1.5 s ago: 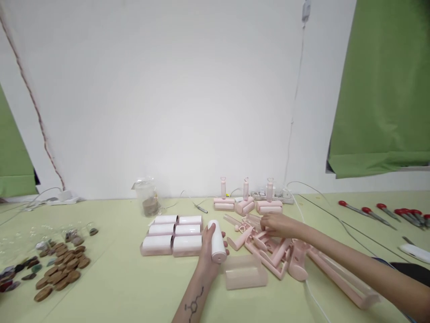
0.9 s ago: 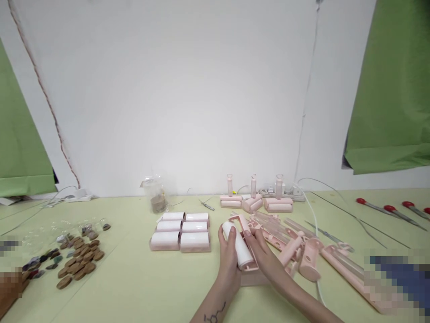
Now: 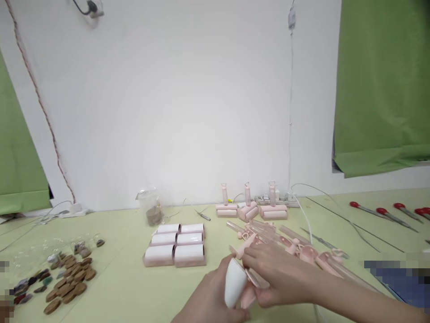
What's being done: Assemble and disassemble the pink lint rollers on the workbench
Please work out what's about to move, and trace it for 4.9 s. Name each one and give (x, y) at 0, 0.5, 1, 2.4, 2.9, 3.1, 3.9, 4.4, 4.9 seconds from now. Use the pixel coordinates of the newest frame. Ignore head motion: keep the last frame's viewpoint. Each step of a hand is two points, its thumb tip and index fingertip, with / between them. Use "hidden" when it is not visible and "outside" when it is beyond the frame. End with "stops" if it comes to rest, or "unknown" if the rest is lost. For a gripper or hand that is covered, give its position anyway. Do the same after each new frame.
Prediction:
white adhesive roll: (234, 283) (240, 307) (245, 307) (242, 292) (248, 290) (242, 292) (250, 294) stops
pink roller housing: (248, 285) (255, 312) (260, 307) (241, 282) (244, 273) (239, 278) (250, 280) stops
translucent pink roller cover: (238, 278) (238, 278) (238, 278) (238, 294) (241, 297) (236, 297) (240, 299) (242, 302) (245, 303)
translucent pink handle tube: (235, 228) (235, 228) (235, 228) (235, 228) (235, 228) (235, 228) (229, 214) (247, 258) (247, 257)
left hand: (248, 316)/(241, 261) outside/(252, 297) outside/(256, 289) (241, 307)/(227, 257) (240, 307)/(227, 257) (239, 304)/(226, 256) (238, 311)/(234, 273) (238, 309)/(235, 274) (239, 311)/(232, 267)
right hand: (259, 291)/(252, 281) (273, 315)/(261, 312) (270, 312)/(261, 307) (229, 278)/(220, 276) (235, 279)/(223, 268) (235, 283)/(222, 264) (226, 218)/(229, 221) (244, 258)/(249, 257) (244, 263)/(251, 261)

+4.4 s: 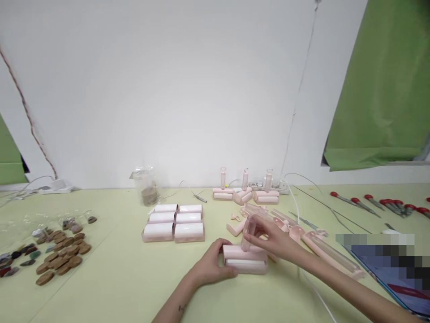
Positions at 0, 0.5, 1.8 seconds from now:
left hand: (236, 276)/(233, 249) (237, 278)/(230, 243) (265, 235)/(258, 238)
right hand: (246, 234)/(249, 234) (244, 239)/(251, 237) (250, 227)/(246, 222)

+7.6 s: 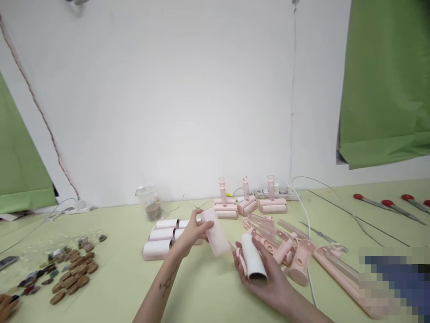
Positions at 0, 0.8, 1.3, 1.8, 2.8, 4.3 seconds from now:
white adhesive roll: (253, 257) (255, 253) (252, 259) (251, 280) (248, 257) (222, 246)
translucent pink roller cover: (215, 232) (232, 280) stops
round pink roll end cap: (242, 264) (245, 266) (241, 268) (242, 293) (248, 265) hidden
pink roller housing: hidden hidden (232, 226) (232, 226) hidden (237, 247)
left hand: (214, 221)/(208, 211) (235, 236)/(237, 236) (230, 229)/(237, 245) (239, 246)/(245, 243) (239, 259)/(230, 229) (219, 228)/(213, 227)
right hand: (251, 238)/(241, 241) (250, 235)/(243, 240) (246, 239)/(241, 243) (240, 249)/(235, 273) (249, 253)/(247, 225) (244, 230)/(240, 235)

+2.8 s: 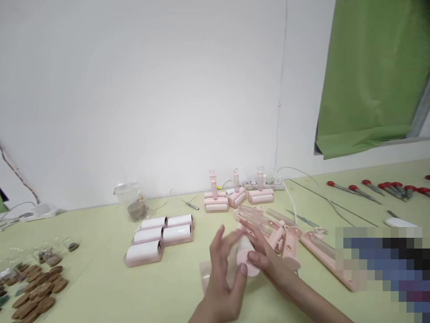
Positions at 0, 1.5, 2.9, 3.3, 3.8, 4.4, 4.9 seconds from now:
white adhesive roll: (247, 255) (217, 245) (226, 242) (228, 254) (226, 257) (233, 264) (233, 281)
translucent pink roller cover: (206, 275) (206, 275) (206, 275) (206, 275) (206, 275) (231, 287) (232, 290)
pink roller housing: hidden (241, 249) (234, 244) (234, 247) (235, 254) (223, 249) (221, 274)
left hand: (238, 258)/(227, 226) (213, 226)/(206, 224) (246, 265)/(222, 220) (229, 281)/(228, 245) (231, 280)/(236, 242) (220, 297)/(210, 250) (226, 298)/(220, 263)
right hand: (249, 251)/(242, 220) (240, 225)/(236, 230) (243, 239)/(239, 229) (244, 261)/(240, 262) (246, 262)/(239, 253) (229, 245)/(224, 235) (228, 271)/(220, 257)

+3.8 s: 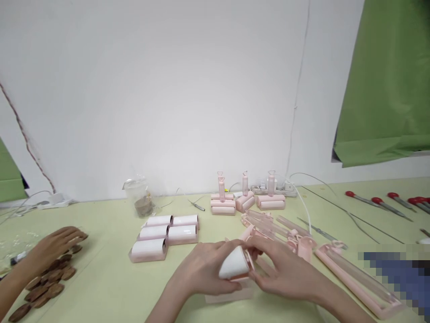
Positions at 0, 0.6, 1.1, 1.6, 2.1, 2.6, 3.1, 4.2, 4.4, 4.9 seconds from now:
white adhesive roll: (234, 263) (241, 270) (240, 289) (244, 296) (244, 298) (243, 298) (245, 304) (243, 307) (241, 308) (242, 312)
translucent pink roller cover: (228, 295) (239, 294) (240, 297) (244, 305) (244, 308) (243, 307) (248, 311) (243, 313) (242, 316) (242, 321)
pink roller housing: (247, 260) (240, 251) (236, 275) (243, 282) (243, 283) (243, 283) (237, 293) (246, 290) (246, 291) (245, 294)
translucent pink handle tube: hidden hidden hidden (266, 217) (261, 210) (243, 258) (241, 263) (235, 263) (234, 263) (235, 266)
left hand: (238, 288)/(244, 247) (225, 304)/(215, 253) (232, 306)/(226, 268) (228, 316)/(227, 274) (230, 315)/(228, 273) (231, 314)/(229, 275) outside/(223, 295) (258, 248)/(241, 263) (253, 247)/(241, 264) (247, 247)/(241, 266)
right hand: (255, 270)/(247, 260) (237, 250)/(232, 238) (235, 277)/(226, 262) (257, 220)/(258, 217) (254, 214)/(256, 214) (238, 256)/(244, 258) (234, 264)/(246, 264) (253, 242)/(255, 248) (256, 231)/(259, 238) (271, 210)/(269, 207)

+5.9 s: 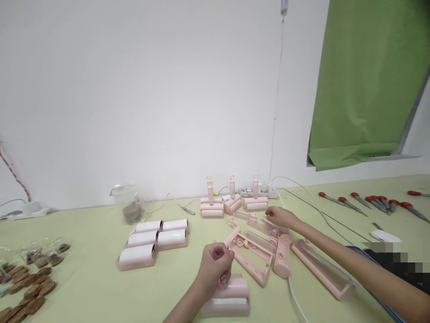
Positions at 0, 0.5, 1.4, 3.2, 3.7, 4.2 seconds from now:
pink handle cap with loop: hidden (251, 213) (222, 243) (215, 245) (220, 243) (218, 250)
left hand: (236, 248)/(224, 264) (236, 248)/(225, 264) (238, 256)/(226, 267) (204, 244)/(219, 272) unknown
right hand: (264, 215)/(265, 214) (251, 216)/(248, 214) (216, 243)/(223, 242) (205, 251)/(195, 266) (203, 241)/(201, 272) (210, 235)/(197, 247)

